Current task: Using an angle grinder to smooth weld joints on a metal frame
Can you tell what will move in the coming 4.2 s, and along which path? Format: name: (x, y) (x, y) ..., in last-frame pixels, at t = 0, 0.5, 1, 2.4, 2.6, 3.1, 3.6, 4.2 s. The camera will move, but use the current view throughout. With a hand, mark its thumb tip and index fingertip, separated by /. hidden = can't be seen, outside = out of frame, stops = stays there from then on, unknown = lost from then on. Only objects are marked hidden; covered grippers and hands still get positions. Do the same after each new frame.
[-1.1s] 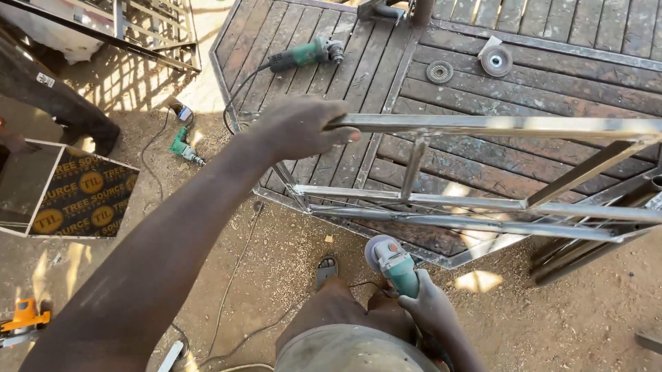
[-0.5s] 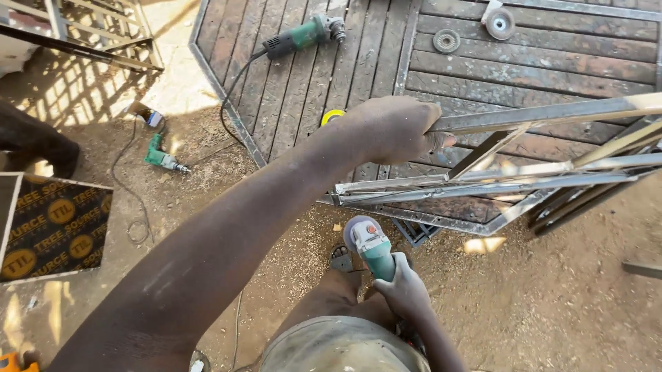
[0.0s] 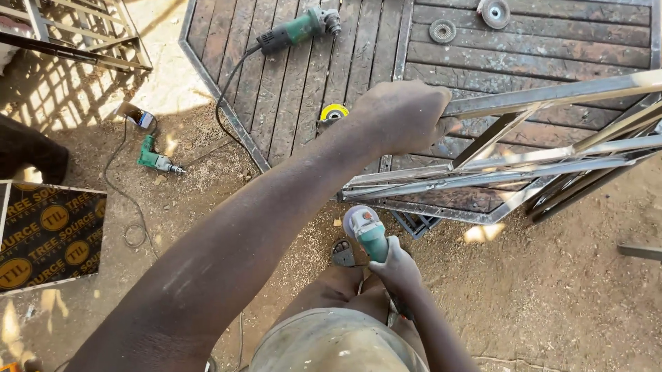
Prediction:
teal angle grinder with purple sanding disc: (374, 246) (357, 237) (359, 234) (501, 210) (499, 208) (490, 203) (481, 222) (494, 246)
welded square-tube metal frame: (502, 145) (489, 141) (491, 140) (615, 136) (619, 134) (615, 131) (608, 141) (604, 158)
left hand: (450, 125)/(434, 117) (451, 118)/(443, 109) (454, 120)/(443, 113) (460, 109)/(428, 115) (460, 109)/(426, 115) (461, 100)/(428, 107) (459, 110)/(432, 115) (467, 131)/(431, 130)
right hand: (370, 265)/(384, 246) (357, 258)/(367, 236) (357, 256)/(369, 235) (475, 208)/(502, 206) (473, 208)/(499, 201) (463, 205)/(486, 197) (459, 224)/(476, 213) (489, 242)/(488, 237)

